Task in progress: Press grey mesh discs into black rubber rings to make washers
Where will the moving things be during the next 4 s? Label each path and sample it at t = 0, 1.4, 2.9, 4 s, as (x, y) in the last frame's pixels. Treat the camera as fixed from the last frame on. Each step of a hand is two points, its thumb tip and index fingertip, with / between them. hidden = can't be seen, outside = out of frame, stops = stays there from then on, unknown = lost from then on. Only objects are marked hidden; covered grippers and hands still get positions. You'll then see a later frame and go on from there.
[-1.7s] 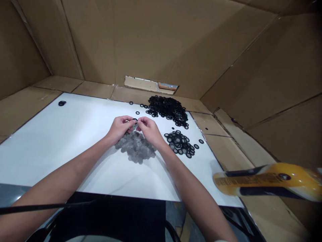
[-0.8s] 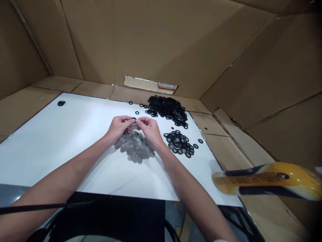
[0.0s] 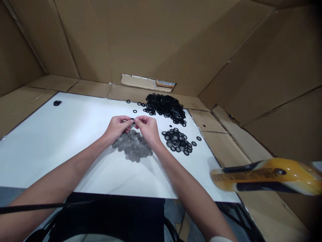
left hand: (135, 121)/(133, 124) (132, 116)/(133, 114) (132, 122)/(133, 114) (131, 119)/(131, 119)
right hand: (135, 118)/(134, 122) (137, 118)/(137, 118) (142, 121)/(136, 123) (142, 122)/(135, 123)

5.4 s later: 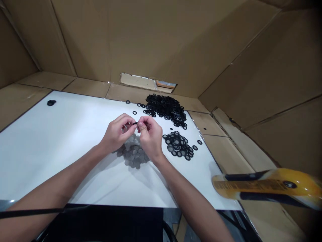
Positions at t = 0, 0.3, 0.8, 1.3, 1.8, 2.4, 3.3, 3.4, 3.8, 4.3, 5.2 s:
black rubber ring: hidden hidden hidden hidden hidden hidden hidden hidden (157, 116) (131, 122) (132, 121)
left hand: (135, 125)/(135, 126) (134, 124)/(134, 126) (136, 121)/(132, 122) (136, 122)/(132, 123) (136, 122)/(132, 123) (137, 125)/(135, 127) (131, 124)/(134, 126) (128, 122)/(131, 124) (128, 120)/(131, 122) (131, 121)/(131, 125) (135, 120)/(133, 125)
right hand: (140, 122)/(139, 125) (137, 120)/(137, 124) (136, 120)/(136, 123) (136, 120)/(137, 123) (136, 120)/(136, 123) (137, 124)/(139, 126) (167, 122)/(169, 121) (157, 117)/(160, 115) (154, 116)/(157, 112) (135, 123)/(135, 124) (138, 132)/(139, 132)

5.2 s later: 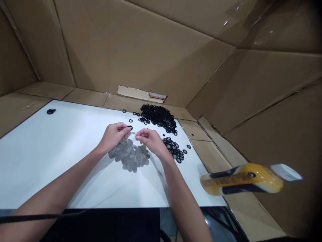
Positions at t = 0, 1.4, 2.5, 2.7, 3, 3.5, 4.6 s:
black rubber ring: (130, 128) (135, 130) (133, 135) (133, 135) (133, 131) (133, 139) (133, 131)
left hand: (132, 127)/(131, 131) (136, 130)/(134, 131) (138, 139)/(135, 139) (139, 138)/(135, 137) (137, 133)/(133, 133) (137, 141)/(133, 142) (137, 132)/(134, 132)
right hand: (136, 138)/(136, 138) (136, 132)/(136, 134) (133, 134)/(134, 138) (135, 132)/(135, 136) (134, 131)/(135, 133) (134, 136)/(133, 140) (136, 131)/(135, 133)

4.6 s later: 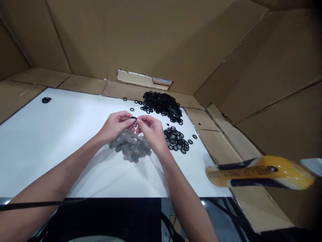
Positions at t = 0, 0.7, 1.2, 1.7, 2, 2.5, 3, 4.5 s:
black rubber ring: (133, 120) (134, 128) (134, 125) (134, 121) (133, 125) (135, 123) (134, 121) (134, 124)
left hand: (138, 120)/(134, 121) (139, 130)/(136, 132) (139, 126)/(136, 128) (138, 123)/(135, 123) (139, 125)/(137, 128) (138, 125)/(135, 127) (138, 122)/(135, 123) (138, 124)/(136, 128)
right hand: (136, 120)/(136, 122) (135, 128)/(136, 132) (136, 124)/(137, 128) (136, 121)/(136, 126) (134, 124)/(136, 130) (136, 124)/(137, 126) (136, 121)/(136, 124) (136, 123)/(137, 127)

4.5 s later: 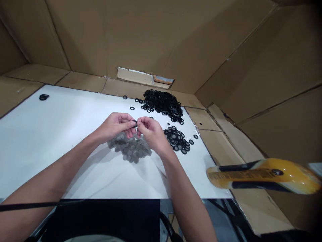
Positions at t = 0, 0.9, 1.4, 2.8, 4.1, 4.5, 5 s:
black rubber ring: (134, 124) (134, 121) stops
left hand: (139, 123)/(136, 127) (138, 121)/(135, 124) (139, 120)/(136, 124) (138, 117)/(136, 121) (139, 116)/(137, 120) stops
right hand: (136, 122)/(137, 127) (137, 120)/(137, 124) (137, 121)/(137, 124) (138, 117)/(137, 121) (138, 116)/(137, 122) (139, 115)/(138, 118) (136, 118)/(137, 122)

